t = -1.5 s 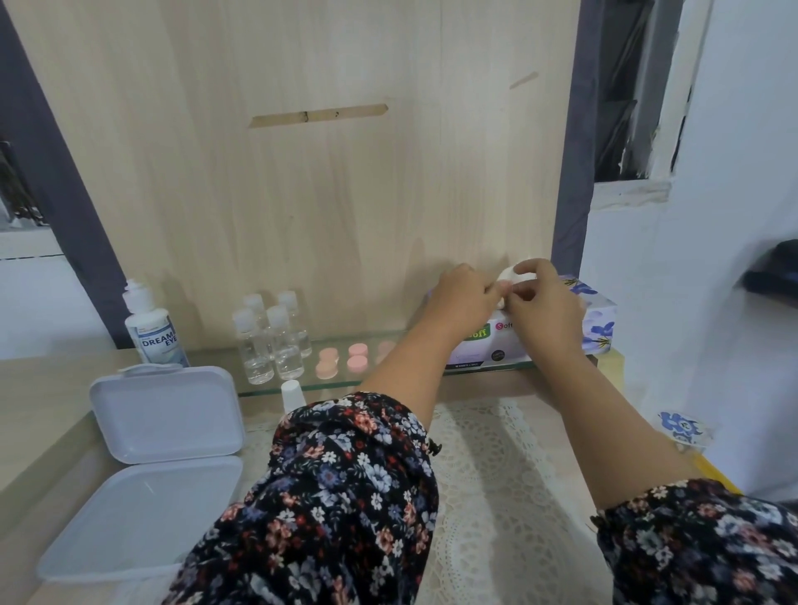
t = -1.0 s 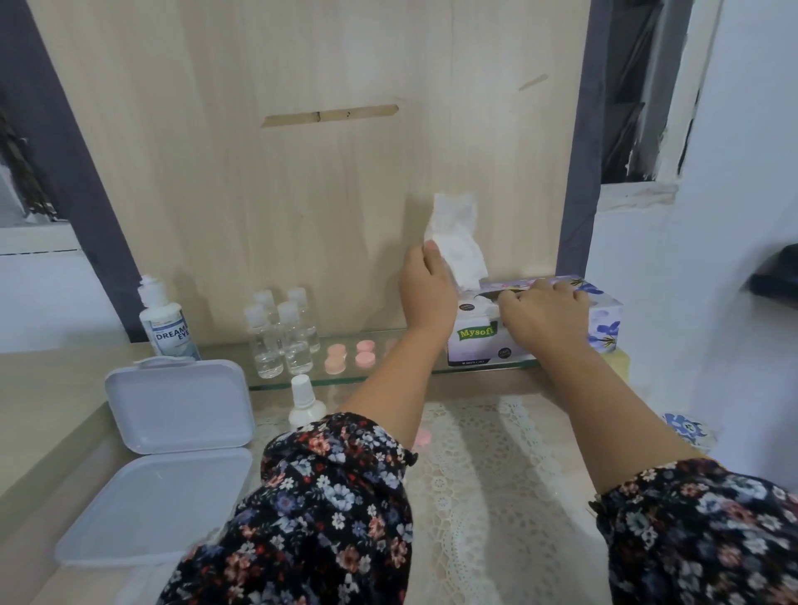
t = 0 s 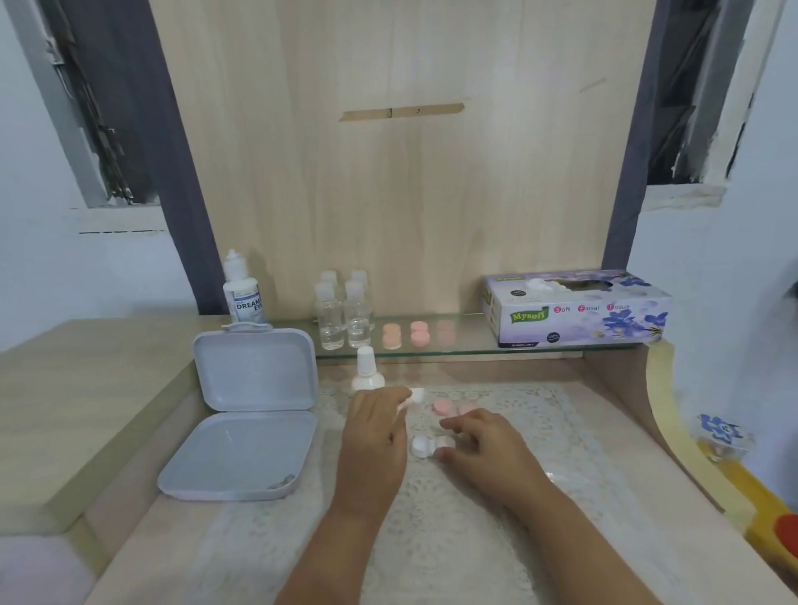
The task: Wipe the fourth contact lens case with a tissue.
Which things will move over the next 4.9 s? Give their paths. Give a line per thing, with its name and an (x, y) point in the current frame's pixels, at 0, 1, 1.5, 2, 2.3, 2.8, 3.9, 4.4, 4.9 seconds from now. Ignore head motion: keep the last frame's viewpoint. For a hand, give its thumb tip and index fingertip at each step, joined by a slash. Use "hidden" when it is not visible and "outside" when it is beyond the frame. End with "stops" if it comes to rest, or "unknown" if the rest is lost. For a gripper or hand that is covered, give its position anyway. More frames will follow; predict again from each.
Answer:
white tissue: (413, 398) (407, 393) (426, 442) (429, 430) (423, 417) (410, 406) (425, 439) (446, 420) (436, 412)
white contact lens case: (433, 445) (438, 442) (440, 442) (436, 445) (438, 442) (436, 441) (442, 439) stops
left hand: (396, 407)/(406, 392) (401, 396)/(403, 397) (437, 432)/(433, 426) (415, 439)/(428, 436) (409, 469)/(427, 459) (409, 409)/(407, 425) (427, 427)/(429, 420) (440, 449)/(457, 442) (422, 414)/(430, 410)
right hand: (435, 445)/(436, 420) (440, 436)/(438, 430) (436, 436)/(436, 427) (439, 438)/(438, 427) (438, 439)/(436, 429) (438, 436)/(438, 426) (437, 440)/(435, 430) (443, 441)/(453, 392) (448, 445)/(457, 391)

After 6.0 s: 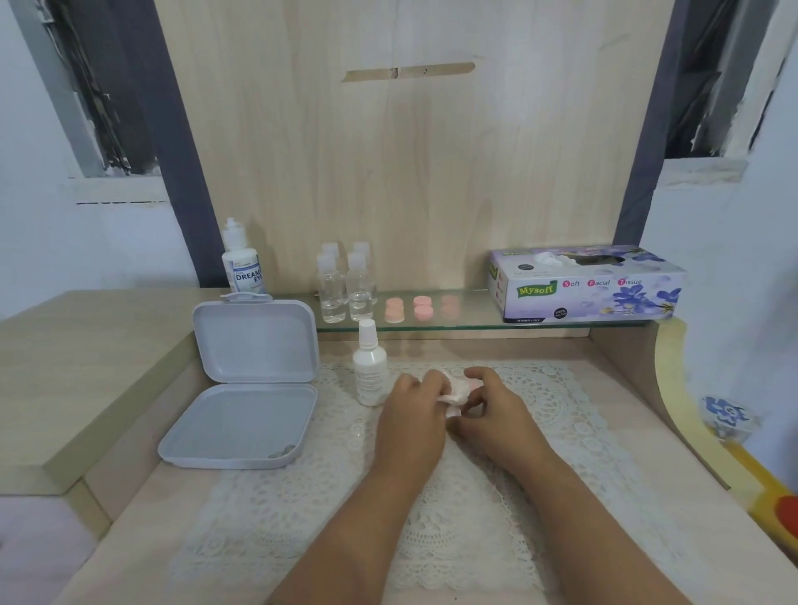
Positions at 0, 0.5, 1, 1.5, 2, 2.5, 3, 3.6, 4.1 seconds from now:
white tissue: (459, 389) (451, 387) (434, 398) (418, 366) (428, 355) (427, 355) (429, 364) (429, 390) (429, 412)
white contact lens case: (451, 412) (449, 411) (448, 397) (451, 389) (453, 384) (452, 385) (452, 388) (445, 396) (449, 397)
left hand: (441, 395)/(447, 390) (436, 385)/(444, 379) (415, 390)/(437, 384) (421, 400)/(434, 385) (426, 406)/(442, 389) (435, 390)/(442, 388) (435, 389)/(444, 377) (416, 383)/(430, 378) (432, 396)/(439, 396)
right hand: (449, 418)/(461, 371) (448, 417)/(457, 366) (451, 408)/(452, 372) (450, 396)/(457, 365) (451, 393)/(462, 363) (448, 395)/(460, 364) (446, 395)/(461, 364) (442, 408)/(448, 369) (449, 407)/(450, 374)

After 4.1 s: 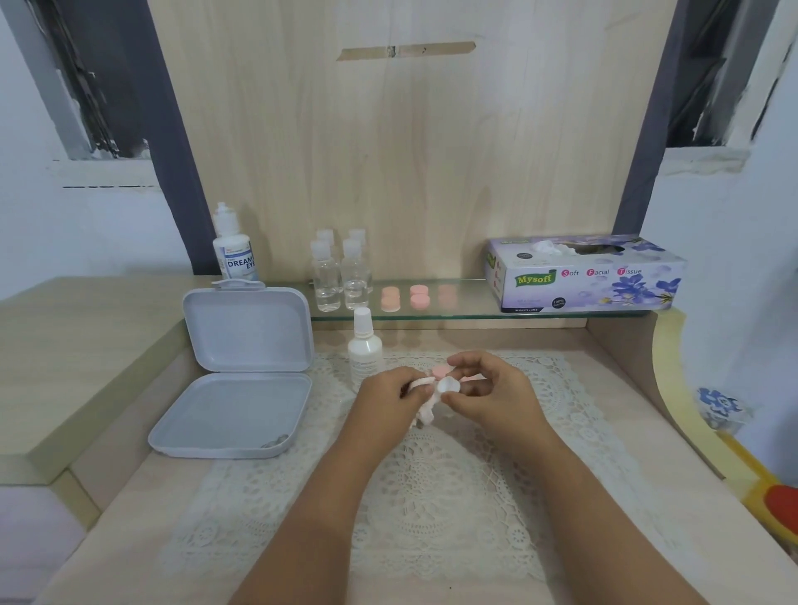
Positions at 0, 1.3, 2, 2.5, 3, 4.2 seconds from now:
white tissue: (425, 402) (434, 397) (457, 395) (460, 406) (460, 364) (461, 374)
white contact lens case: (445, 387) (429, 362) (433, 381) (441, 387) (429, 365) (439, 360)
left hand: (428, 385)/(435, 386) (427, 370)/(423, 354) (442, 389)/(448, 373) (451, 400)/(458, 383) (429, 373)/(419, 354) (434, 367)/(439, 351)
right hand: (445, 397)/(446, 363) (442, 379)/(455, 350) (464, 390)/(454, 366) (466, 391)/(449, 378) (478, 357)/(465, 345) (470, 357)/(450, 355)

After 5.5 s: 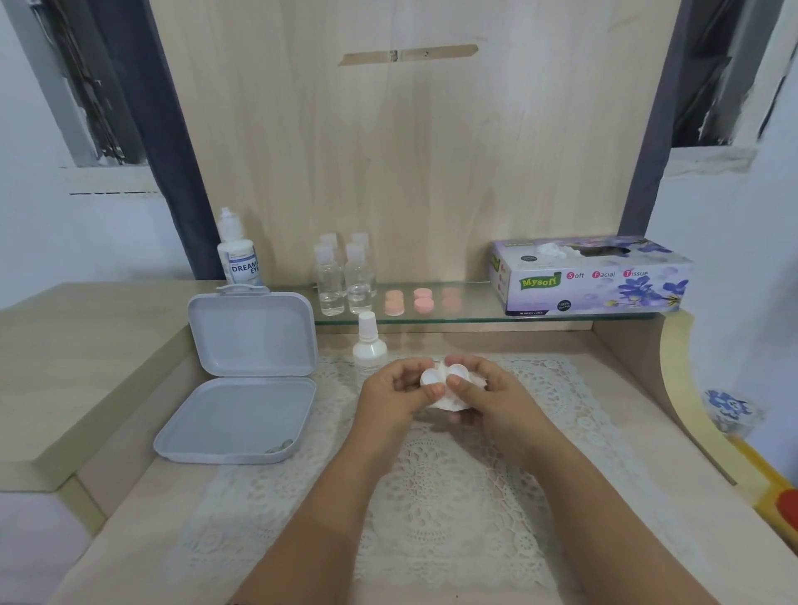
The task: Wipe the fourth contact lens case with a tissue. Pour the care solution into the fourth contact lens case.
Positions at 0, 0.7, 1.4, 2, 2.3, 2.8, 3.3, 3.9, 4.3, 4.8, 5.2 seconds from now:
white tissue: (451, 395) (430, 358) (431, 376) (408, 379) (351, 415) (72, 555) outside outside outside outside hidden
white contact lens case: (444, 374) (458, 368) (455, 376) (452, 405) stops
left hand: (443, 389)/(434, 362) (423, 367)/(428, 362) (434, 380)/(432, 384) (397, 382)/(402, 366) (335, 413)/(341, 404) (36, 570)/(56, 533) outside outside outside outside (92, 467)/(104, 458)
right hand: (450, 375)/(443, 364) (459, 370)/(457, 356) (451, 381)/(448, 368) (452, 391)/(452, 368) (418, 386)/(405, 383) (105, 528)/(94, 520) outside outside outside outside (83, 509)/(61, 493)

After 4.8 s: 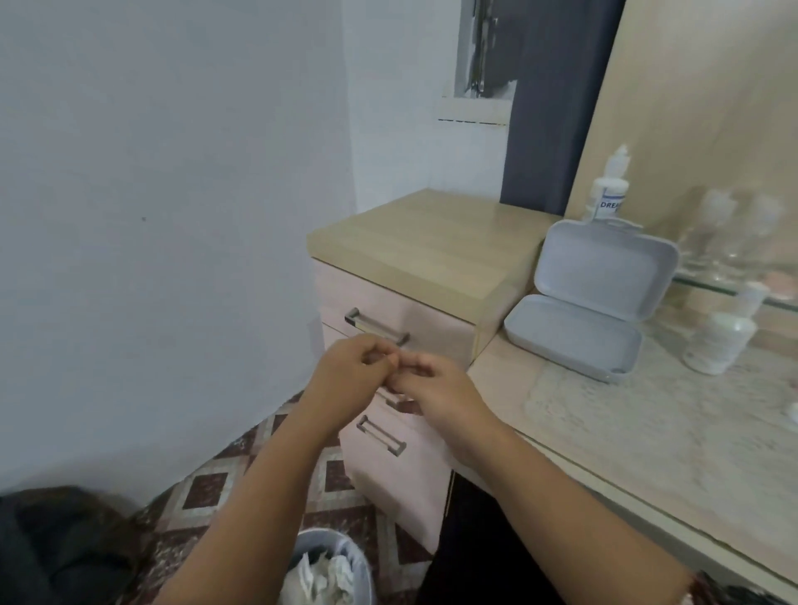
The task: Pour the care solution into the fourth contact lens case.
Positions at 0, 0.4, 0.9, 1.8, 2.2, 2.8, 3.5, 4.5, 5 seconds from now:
white contact lens case: (793, 412) (793, 412) (793, 412) (793, 412) (793, 412) (793, 412) (793, 412) (793, 412) outside
white care solution bottle: (719, 339) (719, 339) (719, 339) (728, 334) (785, 367) (773, 359) (772, 360) (750, 333) (755, 330)
small white bottle cap: (751, 298) (751, 298) (751, 298) (757, 299) outside outside outside (790, 376) (791, 363)
left hand: (393, 355)/(401, 354) (526, 319)/(532, 316) (719, 326)/(732, 328) (765, 357)/(731, 328) (774, 386)/outside (767, 378)/(791, 336) (774, 381)/(796, 340) (767, 358)/(772, 314) (793, 357)/(774, 319)
right hand: (387, 373)/(373, 363) (523, 343)/(513, 327) (728, 350)/(720, 329) outside outside outside outside outside/(783, 364) outside

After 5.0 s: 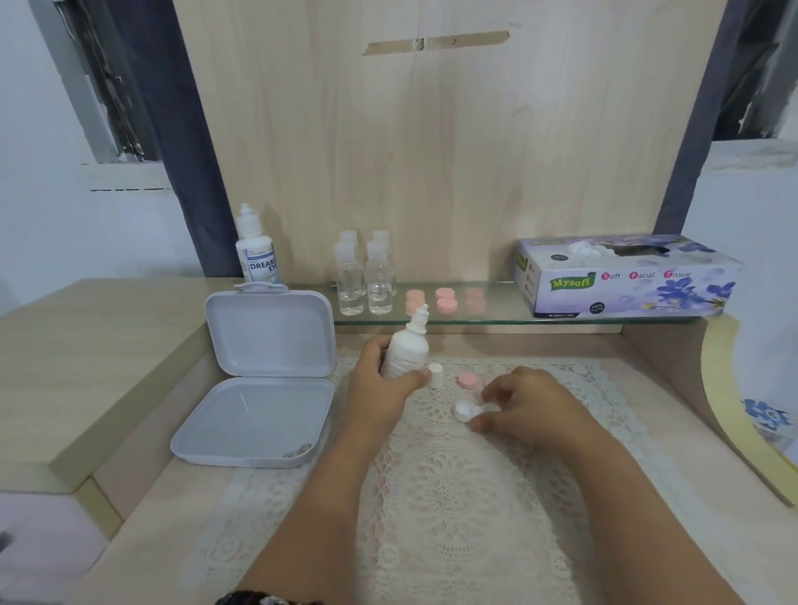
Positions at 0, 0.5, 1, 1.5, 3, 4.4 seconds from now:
white contact lens case: (475, 410) (476, 411) (476, 378) (475, 371) (464, 373) (463, 374)
white care solution bottle: (407, 352) (412, 355) (385, 350) (391, 339) (388, 348) (389, 347)
left hand: (431, 370)/(409, 341) (423, 358)/(428, 334) (354, 326)/(388, 327) (385, 342)/(390, 338) (400, 340)/(395, 339) (401, 339)/(393, 336)
right hand: (466, 421)/(477, 398) (474, 420)/(477, 402) (472, 386)/(475, 375) (471, 379)/(473, 364) (460, 383)/(462, 366) (459, 383)/(462, 366)

